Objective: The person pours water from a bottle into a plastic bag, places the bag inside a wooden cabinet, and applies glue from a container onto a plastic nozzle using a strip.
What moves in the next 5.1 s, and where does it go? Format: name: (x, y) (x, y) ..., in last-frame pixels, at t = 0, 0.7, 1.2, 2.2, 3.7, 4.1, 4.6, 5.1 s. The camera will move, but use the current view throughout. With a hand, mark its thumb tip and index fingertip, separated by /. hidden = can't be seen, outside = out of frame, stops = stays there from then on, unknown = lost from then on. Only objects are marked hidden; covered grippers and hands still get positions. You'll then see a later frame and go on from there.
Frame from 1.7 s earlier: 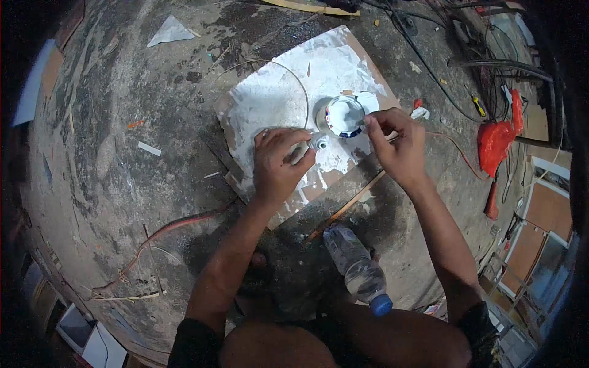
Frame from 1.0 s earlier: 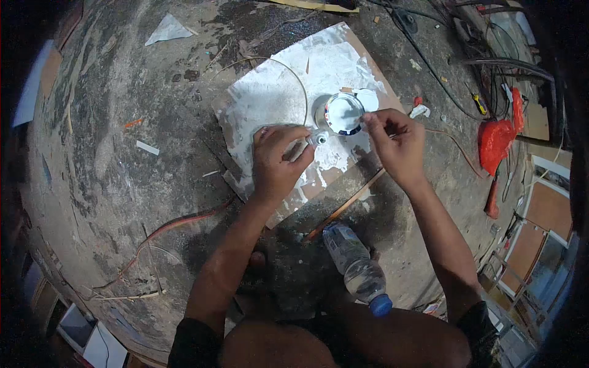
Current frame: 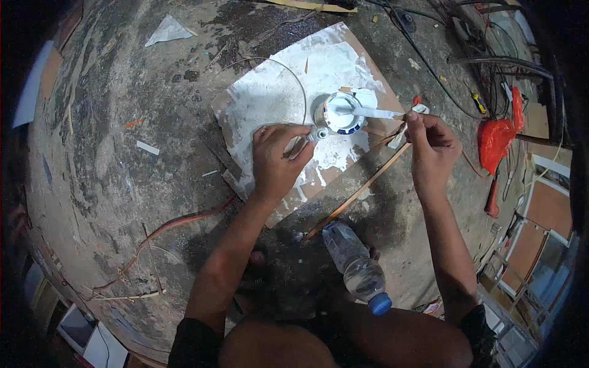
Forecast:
flat glue-coated strip: (372, 113) (376, 123) (367, 134) (367, 133) (366, 135) (366, 136) (363, 138) (359, 141)
right hand: (411, 113)/(406, 121) (412, 122)/(407, 129) (405, 131)/(401, 136) (404, 131)/(399, 136) (401, 138)/(401, 140) (401, 139)/(401, 141) (397, 143)/(400, 142) (390, 148)/(394, 149)

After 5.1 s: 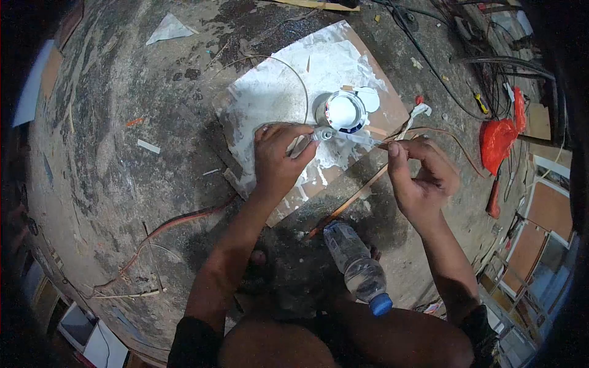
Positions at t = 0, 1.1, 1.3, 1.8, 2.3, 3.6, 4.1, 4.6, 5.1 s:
flat glue-coated strip: (362, 140) (357, 110) (354, 120) (352, 124) (372, 111) (420, 107) (424, 107) (387, 123) (377, 137)
right hand: (393, 147)/(397, 148) (371, 114)/(373, 116) (369, 119)/(371, 121) (370, 120)/(371, 125) (406, 113)/(403, 119) (459, 119)/(456, 121) (466, 119)/(461, 127) (419, 128)/(421, 134) (412, 142)/(418, 149)

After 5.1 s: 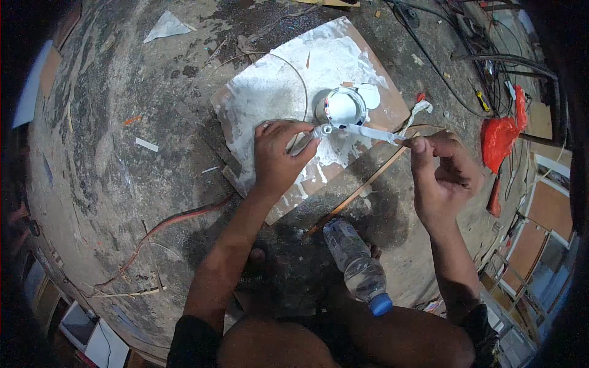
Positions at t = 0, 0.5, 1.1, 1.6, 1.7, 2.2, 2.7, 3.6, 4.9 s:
flat glue-coated strip: (377, 134) (377, 135) (378, 137) (378, 138) (378, 138) (378, 139) (376, 140) (375, 146) (376, 146)
right hand: (414, 140)/(419, 147) (412, 141)/(418, 148) (413, 145)/(418, 150) (413, 146)/(418, 149) (413, 147)/(417, 149) (411, 148)/(417, 149) (409, 150)/(415, 149) (405, 158)/(412, 156) (408, 158)/(414, 161)

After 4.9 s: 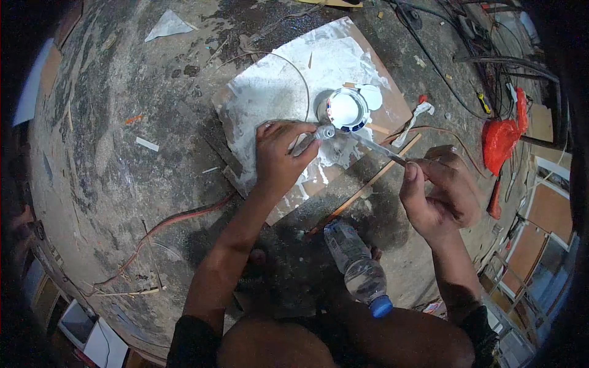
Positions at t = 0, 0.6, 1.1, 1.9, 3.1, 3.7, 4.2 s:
flat glue-coated strip: (379, 149) (378, 152) (376, 152) (357, 144) (357, 119) (370, 118) (370, 131)
right hand: (410, 162)/(416, 164) (406, 167)/(413, 165) (404, 167)/(412, 166) (381, 157)/(388, 156) (374, 114)/(378, 121) (406, 120)/(406, 125) (406, 134)/(408, 138)

